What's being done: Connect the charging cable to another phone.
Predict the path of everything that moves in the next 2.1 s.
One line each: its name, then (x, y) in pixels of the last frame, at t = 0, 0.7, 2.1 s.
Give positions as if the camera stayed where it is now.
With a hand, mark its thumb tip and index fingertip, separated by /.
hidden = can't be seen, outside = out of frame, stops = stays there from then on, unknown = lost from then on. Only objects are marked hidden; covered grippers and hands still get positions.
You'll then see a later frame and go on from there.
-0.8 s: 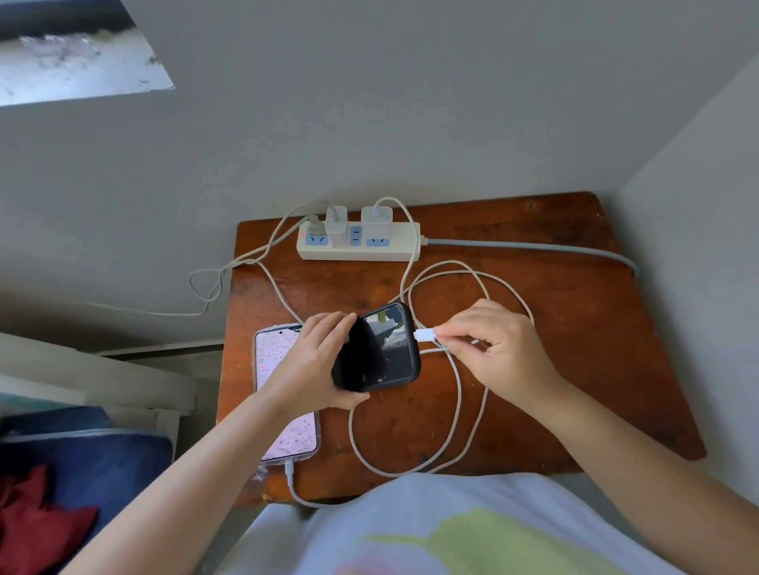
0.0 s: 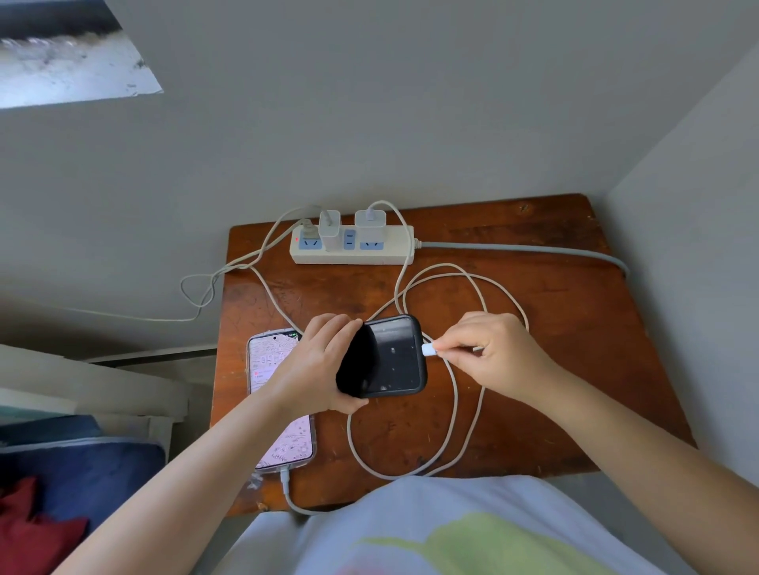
left hand: (356, 421)/(362, 328) (360, 365)/(414, 368) (465, 370)/(439, 331)
right hand: (436, 362)/(429, 355) (464, 395)/(454, 389) (499, 357)/(495, 332)

